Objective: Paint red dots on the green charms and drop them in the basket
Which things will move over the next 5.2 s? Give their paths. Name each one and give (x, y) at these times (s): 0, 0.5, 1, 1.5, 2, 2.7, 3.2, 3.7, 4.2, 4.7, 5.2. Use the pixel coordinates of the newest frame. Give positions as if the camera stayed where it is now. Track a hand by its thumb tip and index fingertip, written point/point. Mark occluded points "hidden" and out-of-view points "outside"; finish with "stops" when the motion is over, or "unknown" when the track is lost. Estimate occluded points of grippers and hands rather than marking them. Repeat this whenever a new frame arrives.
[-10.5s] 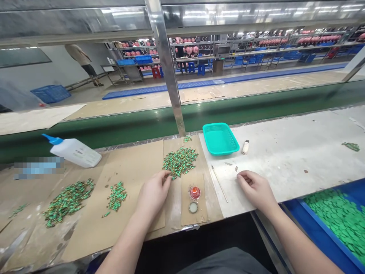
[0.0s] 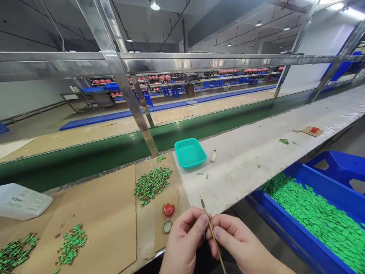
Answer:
thin wooden paint stick: (213, 233) (211, 227) (214, 251) (211, 256) (211, 253) (210, 253) (209, 255) (208, 255) (208, 256) (211, 252) (206, 233)
small white-handled blade: (214, 155) (212, 154) (232, 172) (231, 217) (216, 219) (216, 219) (216, 220) (216, 216) (219, 216) (219, 215) (221, 217)
left hand: (204, 215)/(207, 224) (210, 229)/(215, 242) (210, 227)/(221, 241) (211, 222)/(213, 237) (211, 220)/(215, 237) (212, 221)/(213, 236) (212, 220)/(213, 235) (212, 221)/(213, 236) (212, 221)/(213, 236) (214, 223)/(217, 239) (210, 220)/(215, 234)
right hand: (210, 229)/(210, 246) (212, 153)/(216, 155) (226, 169)/(232, 175) (227, 218)/(226, 220) (217, 218)/(217, 224) (217, 217)/(219, 224) (216, 217)/(219, 225) (216, 216)/(218, 223) (218, 215)/(218, 220) (218, 214)/(220, 221) (221, 215)/(223, 223)

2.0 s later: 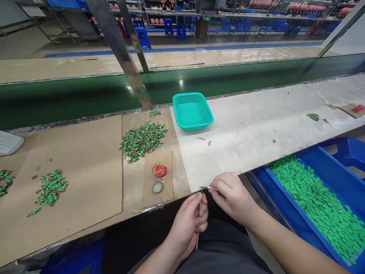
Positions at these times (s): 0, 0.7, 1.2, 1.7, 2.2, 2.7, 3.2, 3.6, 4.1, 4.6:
thin wooden paint stick: (199, 219) (198, 220) (198, 222) (196, 222) (196, 223) (200, 221) (197, 203) (196, 226) (198, 223) (196, 226)
small white-handled blade: (210, 188) (210, 188) (210, 189) (210, 185) (214, 187) (214, 186) (217, 189) (206, 187) (200, 187) (199, 193)
right hand: (212, 188)/(210, 192) (212, 186)/(212, 194) (210, 186)/(212, 194) (210, 185)/(212, 193) (213, 185)/(212, 190) (214, 185)/(214, 191) (217, 188)/(218, 194) (209, 187)/(206, 192) (203, 185)/(205, 195) (203, 187)/(205, 196)

